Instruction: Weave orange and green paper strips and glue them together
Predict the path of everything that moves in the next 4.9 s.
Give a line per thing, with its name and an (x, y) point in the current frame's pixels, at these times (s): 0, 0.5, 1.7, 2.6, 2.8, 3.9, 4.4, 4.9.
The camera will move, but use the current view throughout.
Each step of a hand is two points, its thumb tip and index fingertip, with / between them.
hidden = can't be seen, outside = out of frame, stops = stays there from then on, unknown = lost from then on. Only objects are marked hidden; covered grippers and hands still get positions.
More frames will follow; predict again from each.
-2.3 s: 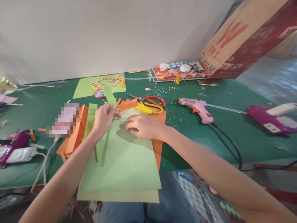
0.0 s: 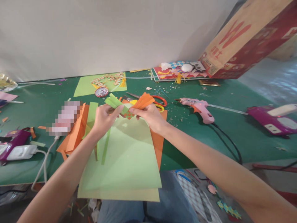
left hand: (125, 106)/(121, 114) (126, 109)/(124, 115) (117, 99)/(115, 91) unknown
right hand: (128, 110)/(130, 112) (128, 110)/(131, 112) (130, 108)/(132, 110) (131, 116)/(131, 116) (132, 117)/(134, 119) (126, 114)/(134, 122) (129, 107)/(137, 114) (129, 109)/(136, 117)

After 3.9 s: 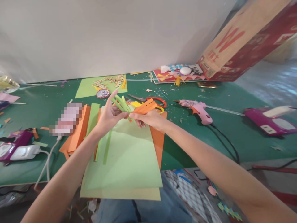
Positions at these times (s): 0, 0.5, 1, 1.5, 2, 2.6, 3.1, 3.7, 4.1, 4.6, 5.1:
woven orange and green paper strips: (131, 110) (133, 108) (130, 108) (126, 107) (122, 103) (129, 112) (132, 115) (133, 115) (133, 114) (132, 110) (129, 107)
left hand: (131, 113)/(121, 90) (129, 105)/(126, 107) (133, 109)/(128, 117) (129, 108)/(126, 113) (124, 105)/(122, 109) (131, 114)/(120, 121) (131, 116)/(125, 121) (131, 117)/(126, 122) (131, 118)/(123, 124) (130, 116)/(126, 123) (129, 112)/(125, 120)
right hand: (128, 115)/(135, 122) (131, 108)/(138, 115) (131, 110)/(137, 118) (133, 107)/(141, 113) (149, 90)/(150, 97) (130, 117)/(134, 121) (129, 115)/(136, 117) (129, 115)/(137, 117) (128, 115)/(138, 117) (129, 115)/(137, 118) (130, 114)/(139, 122)

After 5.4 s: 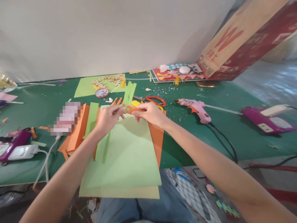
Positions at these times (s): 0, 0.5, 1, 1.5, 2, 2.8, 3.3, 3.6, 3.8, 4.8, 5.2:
woven orange and green paper strips: (128, 105) (122, 99) (129, 101) (133, 107) (131, 106) (110, 96) (115, 96) (115, 97) (116, 97) (108, 93) (110, 95)
red and yellow handled scissors: (150, 102) (150, 102) (150, 102) (150, 102) (146, 101) (143, 100) (146, 100) (155, 86) (153, 86) (144, 105) (145, 105)
left hand: (126, 108)/(123, 117) (119, 102)/(118, 113) (121, 105)/(125, 103) (131, 112)/(129, 99) (127, 108)/(125, 110) (114, 101)/(110, 102) (118, 103)/(115, 104) (119, 105)/(115, 103) (120, 105)/(116, 102) (114, 97)/(111, 102) (114, 100)/(113, 101)
right hand: (130, 112)/(138, 120) (141, 98)/(144, 104) (141, 94)/(141, 102) (134, 107)/(137, 102) (144, 93)/(144, 104) (149, 105)/(146, 101) (153, 105)/(147, 99) (158, 92)/(157, 82) (151, 92)/(156, 76) (139, 111)/(138, 98) (140, 113)/(138, 98)

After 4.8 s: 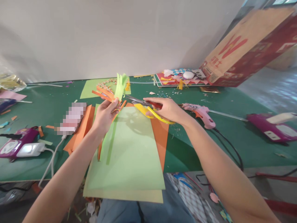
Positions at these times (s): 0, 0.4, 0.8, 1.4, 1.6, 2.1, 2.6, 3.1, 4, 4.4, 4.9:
woven orange and green paper strips: (115, 95) (117, 97) (118, 98) (120, 98) (119, 98) (122, 98) (122, 97) (122, 97) (120, 97) (120, 96) (117, 97)
red and yellow handled scissors: (150, 108) (150, 108) (152, 109) (153, 112) (153, 112) (154, 113) (153, 112) (153, 112) (150, 112) (147, 111) (146, 111)
right hand: (144, 114)/(143, 101) (145, 115)/(143, 101) (145, 115)/(142, 104) (148, 120)/(141, 108) (148, 120)/(142, 107) (149, 122)/(143, 109) (149, 119)/(144, 107) (150, 118)/(143, 107) (145, 119)/(141, 105) (141, 119)/(139, 104) (142, 119)/(138, 105)

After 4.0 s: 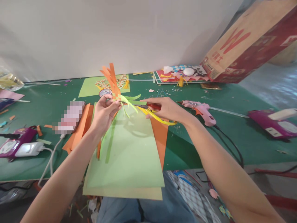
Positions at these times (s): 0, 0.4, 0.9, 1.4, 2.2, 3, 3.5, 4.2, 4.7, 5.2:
woven orange and green paper strips: (118, 94) (118, 94) (115, 95) (112, 93) (117, 99) (114, 96) (117, 99) (120, 102) stops
left hand: (121, 102)/(111, 99) (123, 101)/(114, 100) (121, 99)/(119, 99) (119, 97)/(114, 100) (126, 103)/(123, 109) (123, 100)/(118, 98) (124, 102)/(123, 107) (130, 104)/(128, 110) stops
right hand: (144, 117)/(139, 103) (140, 117)/(137, 102) (141, 117)/(137, 103) (142, 116)/(137, 104) (143, 117)/(138, 109) (145, 114)/(141, 110) (143, 117)/(142, 115) (142, 116)/(144, 118) (143, 117)/(143, 119) (143, 118)/(145, 120)

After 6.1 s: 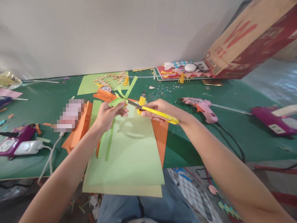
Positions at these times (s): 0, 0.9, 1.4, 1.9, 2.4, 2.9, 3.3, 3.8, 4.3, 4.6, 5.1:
woven orange and green paper strips: (118, 98) (125, 100) (138, 108) (140, 107) (127, 95) (117, 91) (116, 90) (118, 91) (119, 90) (117, 90) (126, 96)
red and yellow handled scissors: (149, 110) (156, 95) (156, 95) (156, 92) (161, 90) (151, 108) (151, 108) (152, 108) (154, 108) (154, 109) (153, 111)
left hand: (128, 102)/(125, 107) (133, 106)/(128, 110) (137, 114)/(126, 122) (133, 104)/(135, 112) (124, 102)/(121, 93) (120, 96)/(114, 99) (118, 95)/(113, 98) (121, 95)/(115, 96) (122, 96)/(114, 95) (121, 95)/(114, 95) (129, 99)/(123, 100)
right hand: (139, 115)/(142, 117) (150, 90)/(145, 97) (145, 97)/(148, 96) (142, 103)/(142, 91) (148, 92)/(152, 88) (142, 113)/(144, 107) (142, 114)/(142, 107) (141, 114)/(141, 108) (141, 114)/(142, 113) (142, 114)/(143, 114) (138, 115)/(139, 115)

